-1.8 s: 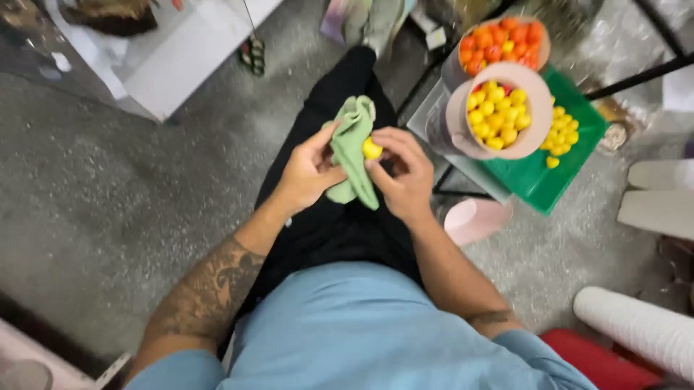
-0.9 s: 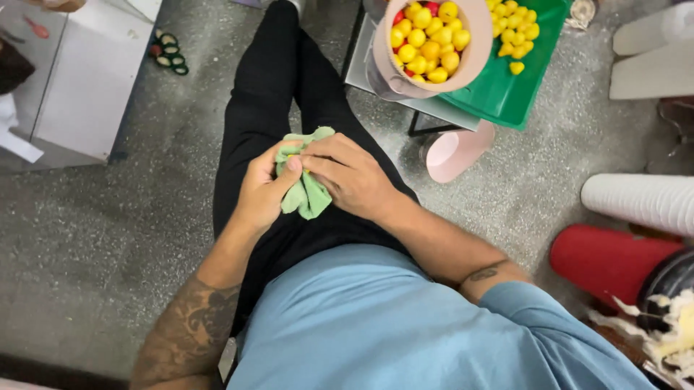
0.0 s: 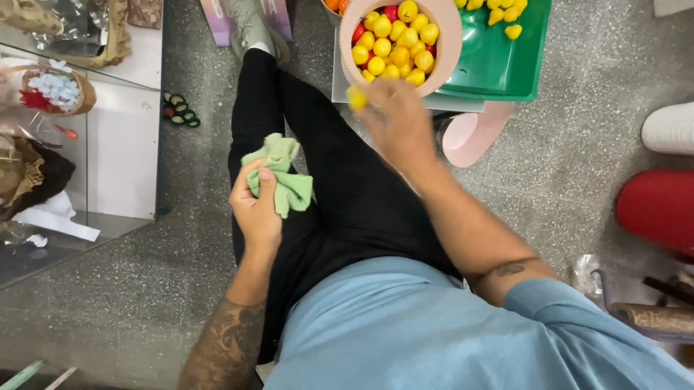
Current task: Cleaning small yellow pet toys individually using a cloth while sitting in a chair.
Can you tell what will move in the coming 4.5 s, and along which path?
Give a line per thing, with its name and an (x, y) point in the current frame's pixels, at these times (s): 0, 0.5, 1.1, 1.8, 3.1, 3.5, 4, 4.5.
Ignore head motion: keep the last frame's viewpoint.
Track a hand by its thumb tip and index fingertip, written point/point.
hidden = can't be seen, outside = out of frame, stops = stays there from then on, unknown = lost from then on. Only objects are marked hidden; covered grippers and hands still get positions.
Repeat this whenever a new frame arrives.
light green cloth: (281, 175) (249, 202) (257, 195) (280, 200) (277, 230) (293, 233) (300, 245) (326, 272)
small yellow toy: hidden hidden (471, 27) (354, 158) (292, 229) hidden hidden hidden
left hand: (264, 165)/(268, 159) (252, 203)/(248, 196) (263, 198)/(257, 189) (284, 201)/(260, 175) (280, 245)/(284, 219) (302, 242)/(285, 206) (304, 261)/(293, 224) (333, 283)/(317, 253)
right hand: (359, 106)/(362, 89) outside (468, 30)/(472, 19) (346, 166)/(358, 152) (293, 252)/(279, 226) (302, 248)/(290, 230) (315, 270)/(305, 245) (341, 280)/(331, 259)

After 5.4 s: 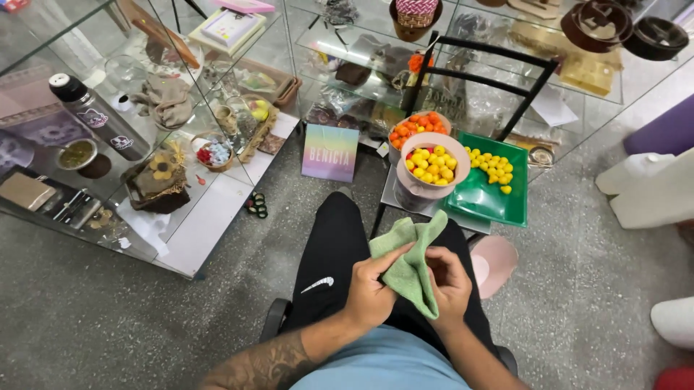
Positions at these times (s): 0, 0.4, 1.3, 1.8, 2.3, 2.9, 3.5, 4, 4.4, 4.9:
light green cloth: (410, 263) (419, 273) (410, 255) (403, 249) (406, 252) (411, 231) (392, 228) (384, 223) (393, 232) (391, 237)
small yellow toy: hidden hidden (417, 258) (412, 251) (421, 253) (421, 234) (394, 225) (385, 194) (437, 155) hidden
left hand: (412, 271)/(415, 244) (412, 285)/(426, 260) (415, 268)/(414, 249) (400, 258)/(407, 239) (405, 260)/(411, 241) (406, 246)/(415, 225) (391, 238)/(394, 228) (384, 225)/(389, 217) (388, 234)/(395, 223) (385, 245)/(391, 236)
right hand: (426, 269)/(428, 252) (438, 266)/(432, 281) (421, 264)/(416, 252) (423, 251)/(417, 244) (442, 241)/(433, 251) (421, 234)/(423, 222) (390, 217)/(384, 203) (380, 198)/(382, 189) (438, 161)/(436, 152) (501, 195)/(502, 185)

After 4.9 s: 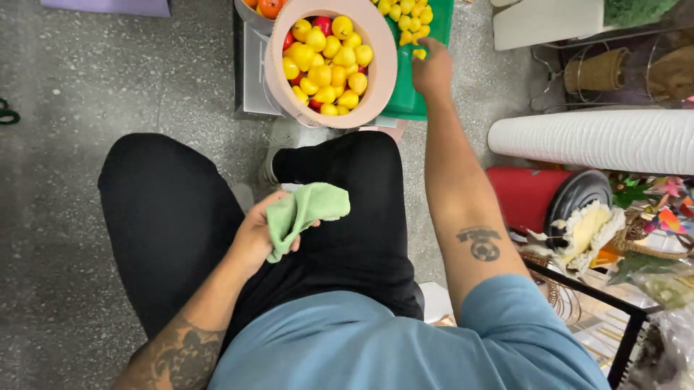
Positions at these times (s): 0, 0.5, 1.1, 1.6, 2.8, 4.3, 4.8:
light green cloth: (303, 212) (295, 205) (309, 211) (300, 202) (287, 198) (294, 186) (287, 192)
small yellow toy: hidden (404, 55) (367, 121) (316, 213) (307, 224) (313, 220) (303, 210)
left hand: (298, 227)/(303, 211) (284, 210)/(297, 199) (321, 227)/(308, 186) (305, 204)/(301, 193) (273, 186)/(302, 184) (277, 180)/(294, 177) (252, 166)/(264, 156)
right hand: (418, 58)/(420, 39) (397, 60)/(406, 46) (315, 216)/(320, 199) (304, 228)/(304, 212) (297, 232)/(315, 208) (308, 224)/(316, 213) (299, 213)/(300, 199)

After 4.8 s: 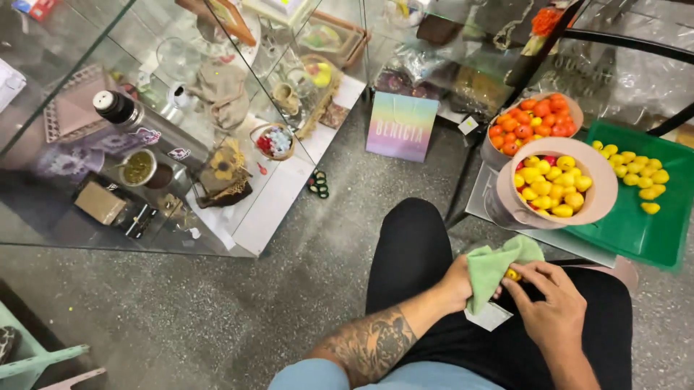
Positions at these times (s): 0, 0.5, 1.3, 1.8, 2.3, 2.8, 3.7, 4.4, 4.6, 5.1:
light green cloth: (494, 271) (492, 274) (487, 272) (491, 275) (489, 275) (483, 273) (483, 269) (472, 269) (465, 276) (465, 271)
small yellow toy: (513, 274) (509, 279) (505, 273) (510, 278) (507, 273) (504, 276) (522, 258) hidden hidden hidden
small yellow toy: (650, 207) (650, 207) (650, 207) (650, 207) (650, 207) (650, 207) (650, 207) (650, 207) (650, 207) (632, 220)
left hand: (474, 241)/(484, 239) (474, 243)/(483, 241) (472, 249)/(479, 247) (471, 248)/(477, 247) (471, 247)/(476, 247) (468, 247)/(473, 247) (486, 270)/(491, 269) (477, 274)/(481, 275) stops
right hand: (508, 277)/(514, 264) (505, 283)/(510, 272) (499, 279)/(505, 266) (503, 278)/(508, 272) (505, 280)/(513, 268) (499, 279)/(505, 269) (518, 264)/(529, 253) (670, 209)/(674, 204) (656, 228)/(665, 219) (616, 231)/(618, 220)

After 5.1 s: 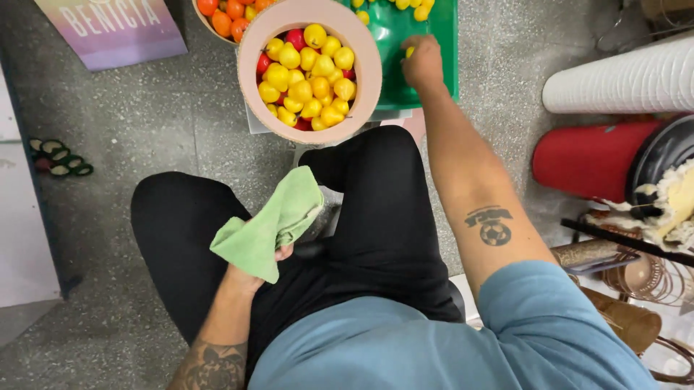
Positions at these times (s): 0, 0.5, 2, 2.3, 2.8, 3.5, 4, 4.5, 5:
light green cloth: (269, 225) (275, 225) (284, 233) (294, 266) (284, 278) (288, 275) (284, 281) (291, 270) (284, 279)
small yellow toy: (411, 51) hidden (289, 194) (259, 269) (241, 271) (247, 286) (244, 285) (248, 280) (245, 287)
left hand: (280, 221)/(289, 218) (280, 220)/(292, 214) (252, 222)/(278, 231) (285, 236)/(283, 217) (252, 247)/(273, 224) (265, 248)/(278, 219) (260, 264)/(276, 226) (271, 253)/(281, 221) (271, 264)/(278, 229)
right hand: (405, 60)/(403, 46) (387, 69)/(387, 71) (308, 181)/(301, 149) (274, 263)/(257, 249) (277, 259)/(271, 250) (285, 263)/(278, 258) (286, 259)/(282, 249) (283, 255)/(281, 255) (279, 259)/(277, 258)

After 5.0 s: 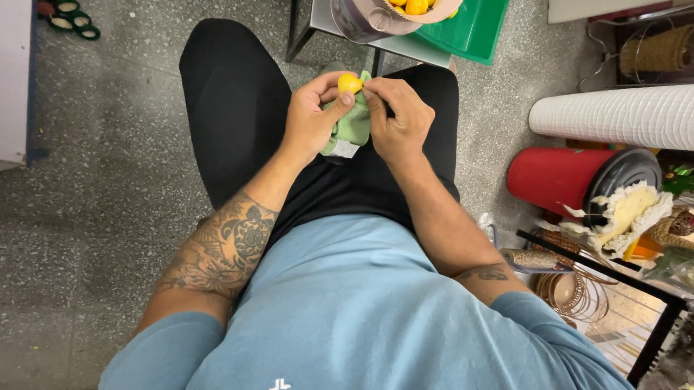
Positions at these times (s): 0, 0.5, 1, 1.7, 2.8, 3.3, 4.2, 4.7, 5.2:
right hand: (369, 86)/(365, 86) (382, 80)/(377, 78) (382, 85)/(379, 80) (378, 84)/(373, 85) (383, 89)/(380, 85) stops

